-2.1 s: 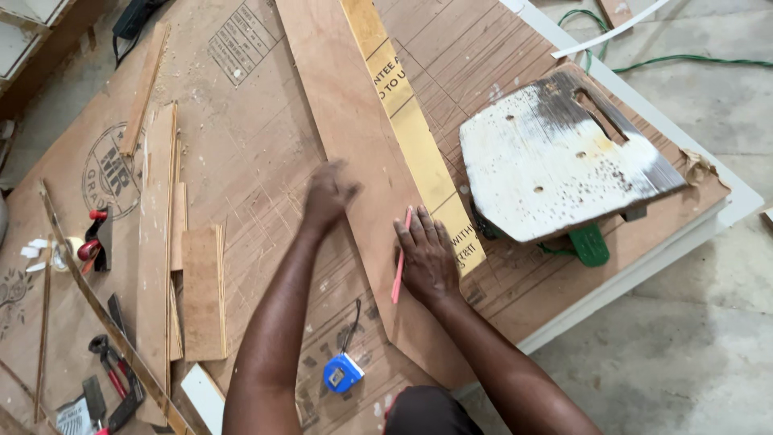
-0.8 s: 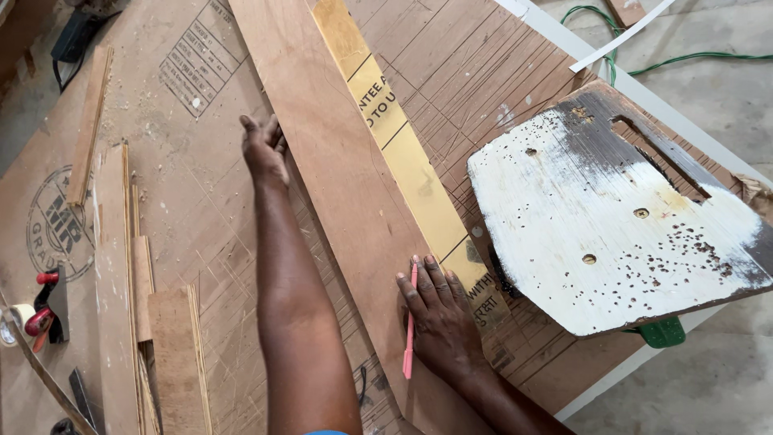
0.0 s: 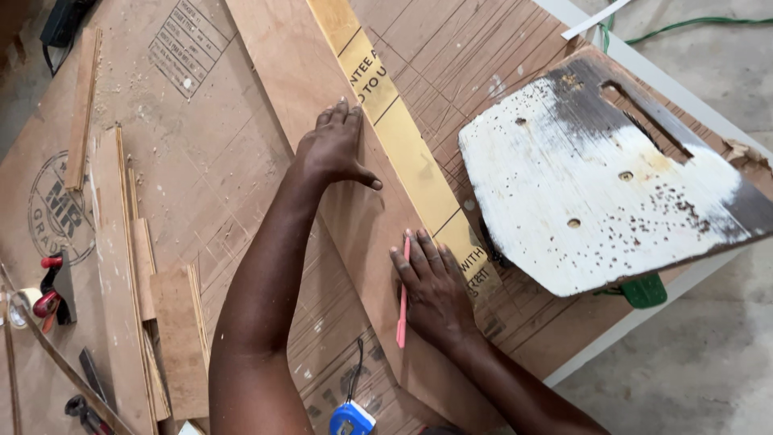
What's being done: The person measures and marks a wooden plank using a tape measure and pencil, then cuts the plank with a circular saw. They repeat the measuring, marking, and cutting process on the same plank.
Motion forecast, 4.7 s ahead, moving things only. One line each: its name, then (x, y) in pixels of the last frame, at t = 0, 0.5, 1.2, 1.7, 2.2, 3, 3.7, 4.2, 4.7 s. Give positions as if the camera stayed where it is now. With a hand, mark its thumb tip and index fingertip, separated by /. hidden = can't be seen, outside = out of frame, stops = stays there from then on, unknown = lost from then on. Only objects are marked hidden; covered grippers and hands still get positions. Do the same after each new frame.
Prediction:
pink pencil: (403, 291) (408, 295) (332, 159) (209, 231) stops
green circular saw with base board: (606, 181) (606, 181) (606, 181) (606, 181) (606, 181) (609, 168) (557, 371) (547, 379) (543, 381)
left hand: (379, 192)/(352, 100) (388, 215)/(353, 117) (397, 205)/(359, 110) (401, 213)/(360, 110) (394, 217)/(351, 111) (398, 227)/(357, 124) (405, 222)/(364, 127) (409, 220)/(367, 129) unknown
right hand: (402, 279)/(396, 246) (405, 280)/(398, 248) (358, 120)/(357, 85) (281, 144)/(248, 109) outside (665, 232)/(646, 221) (674, 373)/(670, 335) outside/(636, 389) outside/(627, 395)

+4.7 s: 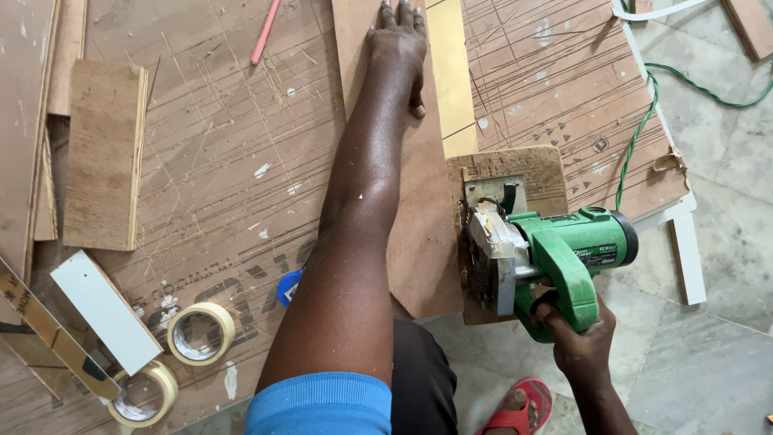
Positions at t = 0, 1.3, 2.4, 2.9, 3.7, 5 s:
green circular saw with base board: (541, 248) (543, 251) (542, 228) (543, 217) (544, 200) (542, 171)
right hand: (547, 309)/(553, 283) (545, 306)/(544, 299) (540, 275)/(540, 273) (542, 263)/(540, 262) (536, 243)/(538, 244) (531, 213)/(533, 211)

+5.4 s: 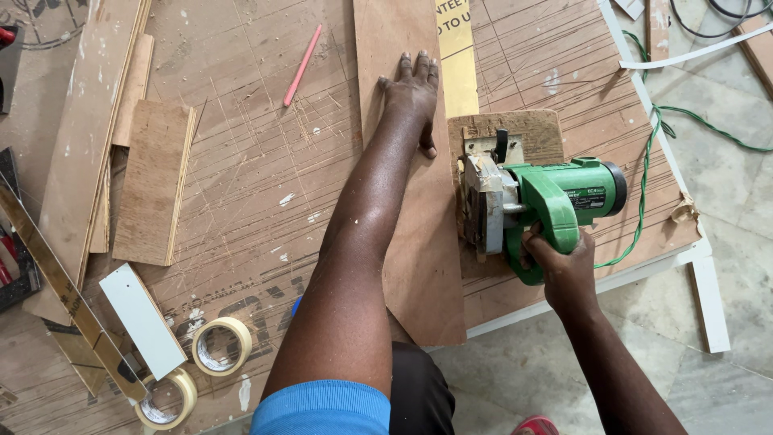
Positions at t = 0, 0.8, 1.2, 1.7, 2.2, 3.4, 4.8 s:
green circular saw with base board: (531, 197) (532, 187) (531, 183) (532, 175) (528, 164) (513, 134) (499, 72)
left hand: (432, 157)/(432, 62) (436, 157)/(433, 60) (434, 156)/(433, 60) (435, 154)/(434, 57) (434, 151)/(434, 56) (422, 153)/(423, 65) (418, 172)/(420, 73)
right hand: (527, 237)/(531, 236) (526, 224)/(529, 225) (525, 220)/(529, 221) (526, 210)/(530, 211) (527, 200)/(530, 199) (506, 161)/(507, 161) (493, 92)/(493, 91)

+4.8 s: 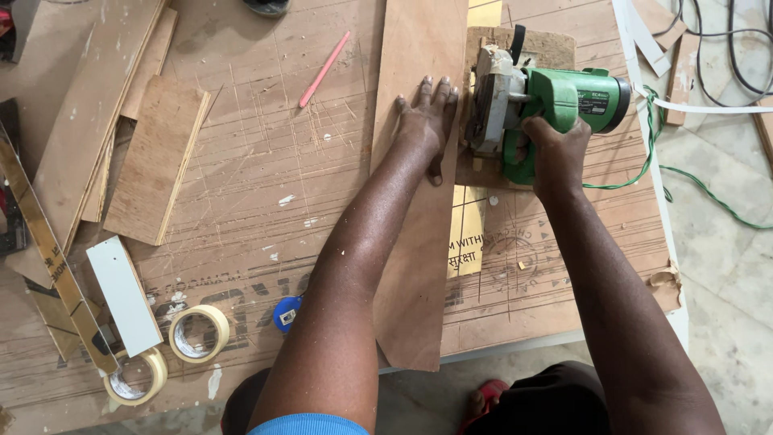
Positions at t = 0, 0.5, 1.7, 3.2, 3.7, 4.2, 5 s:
green circular saw with base board: (536, 103) (535, 86) (539, 44) outside outside outside outside
left hand: (435, 185)/(453, 90) (435, 187)/(450, 90) (434, 180)/(449, 83) (425, 175)/(449, 73) unknown
right hand: (526, 121)/(527, 120) (525, 103)/(527, 100) (528, 56)/(531, 52) outside outside outside outside

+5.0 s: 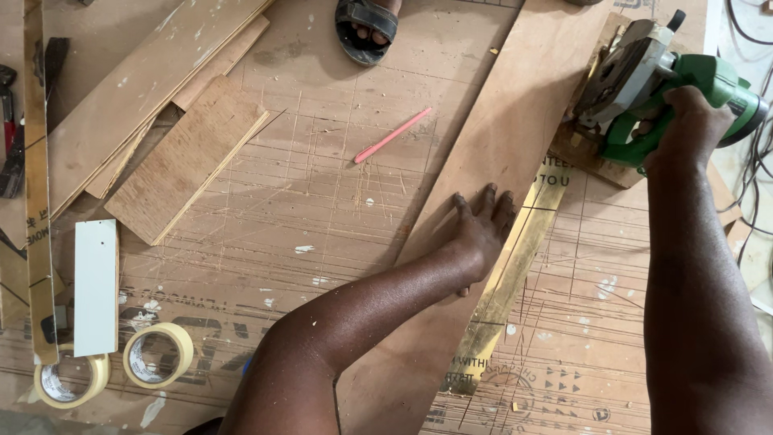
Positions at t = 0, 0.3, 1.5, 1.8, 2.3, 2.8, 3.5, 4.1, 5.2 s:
green circular saw with base board: (657, 97) (651, 94) (643, 39) (646, 32) (641, 37) (690, 71) (698, 219) (653, 367) (698, 434)
gold laminate strip with black print: (539, 215) (539, 215) (539, 215) (539, 215) (539, 215) (539, 215) (539, 215) (539, 215) (559, 243)
left hand: (461, 299)/(514, 207) (473, 272)/(507, 206) (533, 152)/(539, 107) (519, 160)/(541, 111) (510, 152)/(536, 109) (514, 143)/(533, 98) (453, 272)/(483, 195) (440, 303)/(456, 244) (437, 366)/(465, 285)
right hand: (673, 97)/(682, 87) (670, 89)/(673, 82) (688, 29)/(679, 25) (689, 27)/(683, 20) (680, 23)/(675, 30) (720, 145)/(707, 147) (738, 260)/(718, 255) (616, 382)/(620, 374) (481, 371)/(498, 377)

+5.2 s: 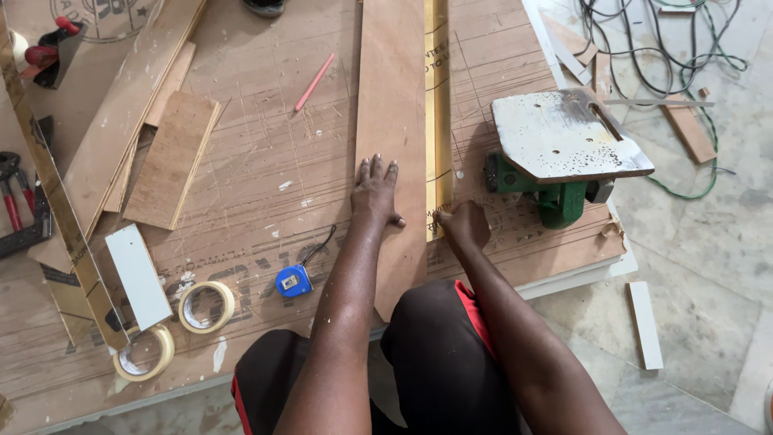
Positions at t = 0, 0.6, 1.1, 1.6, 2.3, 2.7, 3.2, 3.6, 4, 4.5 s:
gold laminate strip with black print: (442, 103) (455, 83) (454, 102) (372, 136) (234, 171) (238, 176) (250, 181) (251, 172) (236, 182) (216, 209)
left hand: (402, 229)/(394, 160) (403, 227)/(393, 158) (419, 163)/(413, 164) (344, 138)/(347, 116) (189, 208)/(171, 186) (179, 212)/(171, 204) (201, 213)/(194, 205) (204, 210)/(197, 201) (184, 219)/(181, 212) (131, 279)/(129, 278)
right hand: (434, 216)/(449, 217) (455, 189)/(457, 186) (444, 201)/(442, 194) (376, 314)/(367, 307) (402, 239)/(394, 210) (418, 187)/(423, 172) (420, 173)/(424, 169) (424, 166)/(422, 161) (398, 175)/(397, 169) (335, 225)/(342, 197)

